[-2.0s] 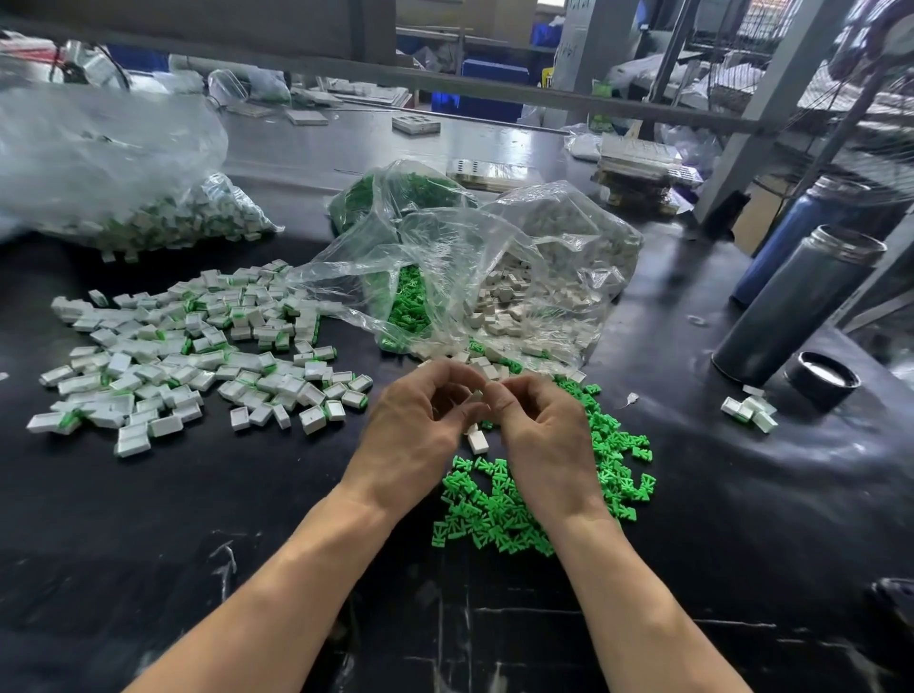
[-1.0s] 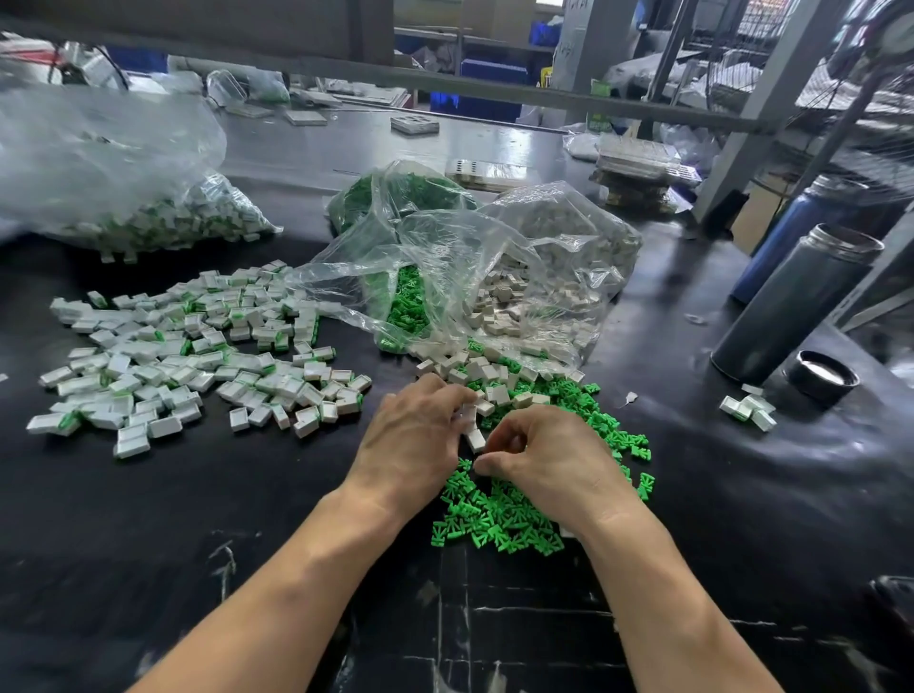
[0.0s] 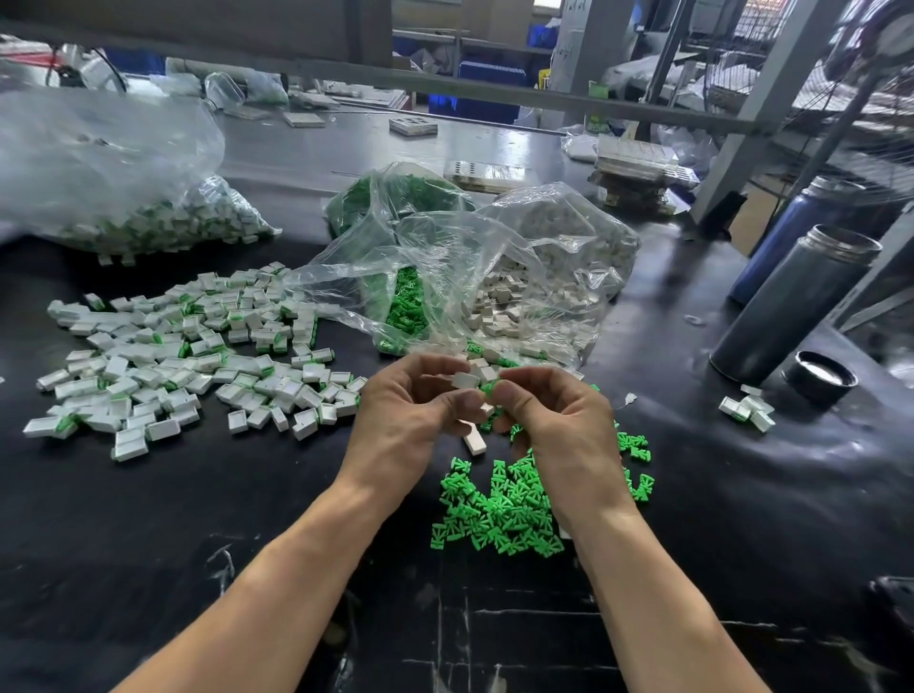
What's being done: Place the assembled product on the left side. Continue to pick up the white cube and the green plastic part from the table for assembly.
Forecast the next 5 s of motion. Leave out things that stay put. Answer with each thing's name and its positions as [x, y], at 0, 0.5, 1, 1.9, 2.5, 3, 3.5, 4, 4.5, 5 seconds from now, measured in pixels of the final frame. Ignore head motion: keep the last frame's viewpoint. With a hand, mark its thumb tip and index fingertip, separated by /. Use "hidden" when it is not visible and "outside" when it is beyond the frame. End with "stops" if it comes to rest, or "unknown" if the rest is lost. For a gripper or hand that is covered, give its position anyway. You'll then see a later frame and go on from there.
small white cube: [466, 380] [478, 389] [487, 393] [485, 395] [484, 394] [468, 391] [473, 404] [475, 384] [496, 404] [498, 395]
small green plastic clip: [488, 387] [493, 384] [495, 385] [492, 389] [489, 390] [478, 391] [483, 388] [488, 385] [498, 387] [508, 389]
left hand: [482, 398]/[468, 372] [489, 402]/[481, 386] [482, 396]/[486, 387] [487, 398]/[484, 389] [486, 408]/[482, 400] [472, 395]/[472, 390] [471, 411]/[474, 408] [482, 388]/[481, 380] [519, 409]/[517, 400] [511, 403]/[507, 391]
right hand: [495, 386]/[499, 383] [499, 381]/[505, 377] [501, 382]/[508, 380] [500, 382]/[503, 383] [495, 390]/[497, 392] [482, 394]/[482, 400] [480, 408]/[480, 411] [524, 364]/[491, 404] [525, 350]/[463, 419] [528, 351]/[466, 407]

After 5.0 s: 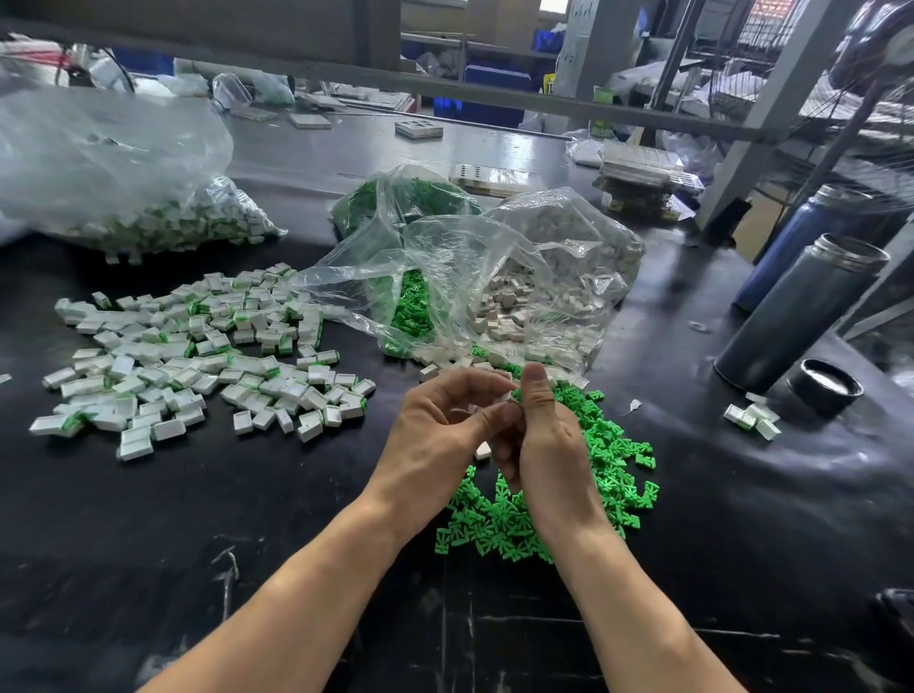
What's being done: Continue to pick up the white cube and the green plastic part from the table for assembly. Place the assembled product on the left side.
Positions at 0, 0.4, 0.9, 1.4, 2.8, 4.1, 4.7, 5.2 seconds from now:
small white cube: [506, 400] [505, 404] [499, 409] hidden [483, 397] hidden hidden hidden
small green plastic clip: [516, 394] [517, 400] hidden hidden [486, 395] hidden hidden hidden
small white cube: [476, 432] [476, 432] [476, 432] [476, 432] [476, 432] [476, 432] [475, 433] [450, 409]
left hand: [518, 408]/[514, 396] [522, 410]/[517, 401] [514, 411]/[508, 407] [509, 414]/[508, 413] [491, 403]/[483, 403] [365, 388]/[371, 386] [469, 431]/[496, 411] [465, 410]/[470, 394]
right hand: [536, 356]/[473, 411] [527, 364]/[470, 416] [529, 370]/[492, 449] [524, 374]/[497, 436] [492, 376]/[490, 391] [506, 432]/[506, 437] [495, 461]/[504, 462] [490, 448]/[503, 452]

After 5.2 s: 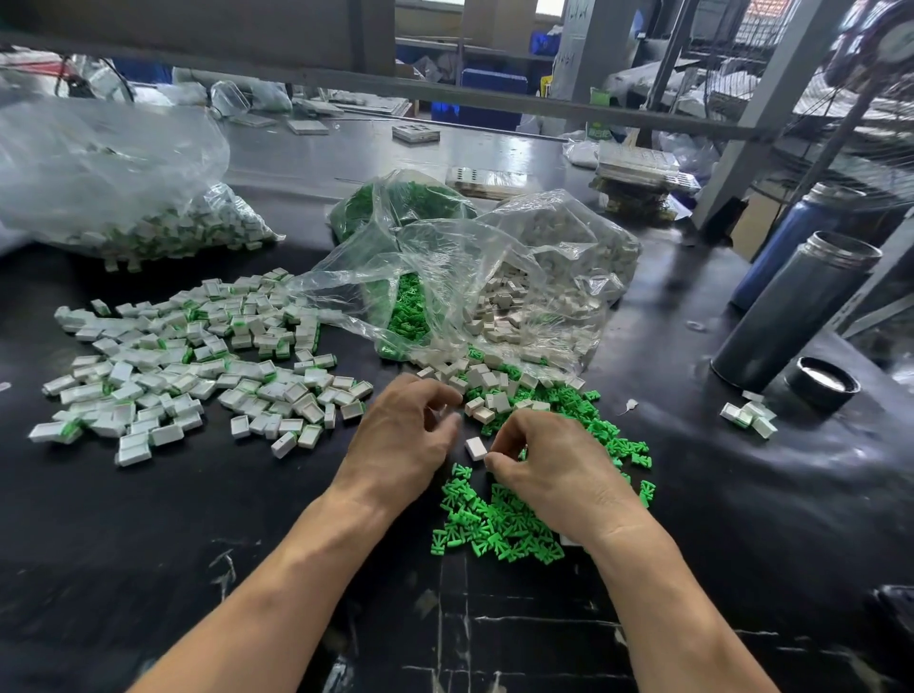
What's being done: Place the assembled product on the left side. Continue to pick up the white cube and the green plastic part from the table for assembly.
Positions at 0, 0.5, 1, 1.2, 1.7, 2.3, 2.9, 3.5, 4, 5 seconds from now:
small white cube: [444, 412] [445, 397] [471, 403] [478, 405] [482, 407] [479, 411] [478, 410] [483, 406] [488, 402] hidden
small green plastic clip: hidden hidden [502, 389] [499, 392] [489, 400] [482, 403] [479, 401] [488, 399] [496, 398] [513, 402]
left hand: [460, 412]/[465, 396] [439, 397]/[457, 380] [474, 405]/[480, 393] [479, 407]/[480, 396] [486, 412]/[483, 401] [479, 417]/[476, 410] [478, 417]/[477, 411] [461, 427]/[472, 419] [488, 403]/[484, 397] [516, 410]/[513, 408]
right hand: [485, 450]/[498, 453] [493, 410]/[493, 402] [511, 382]/[506, 396] [507, 383]/[507, 390] [499, 388]/[493, 396] [490, 398]/[486, 409] [489, 396]/[481, 408] [483, 413]/[477, 422] [520, 367]/[467, 434] [528, 371]/[465, 410]

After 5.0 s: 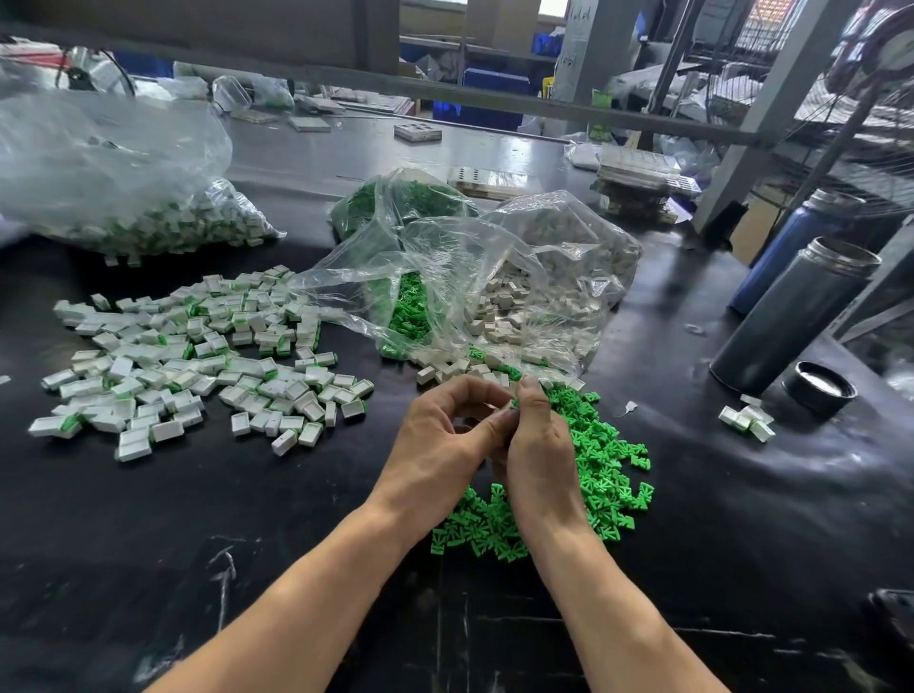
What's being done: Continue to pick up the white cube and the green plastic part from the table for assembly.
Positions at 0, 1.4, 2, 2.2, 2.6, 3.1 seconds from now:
small white cube: hidden [508, 407] [479, 394] hidden hidden hidden
small green plastic clip: [514, 403] [512, 402] [482, 390] hidden hidden hidden
left hand: [518, 411]/[515, 409] [516, 412]/[511, 413] [490, 399]/[484, 393] [464, 406]/[463, 400] [390, 392]/[390, 390] [347, 390]/[362, 371]
right hand: [530, 372]/[466, 409] [526, 385]/[472, 414] [490, 386]/[486, 391] [497, 393]/[492, 404] [473, 414]/[472, 435] [483, 404]/[477, 413]

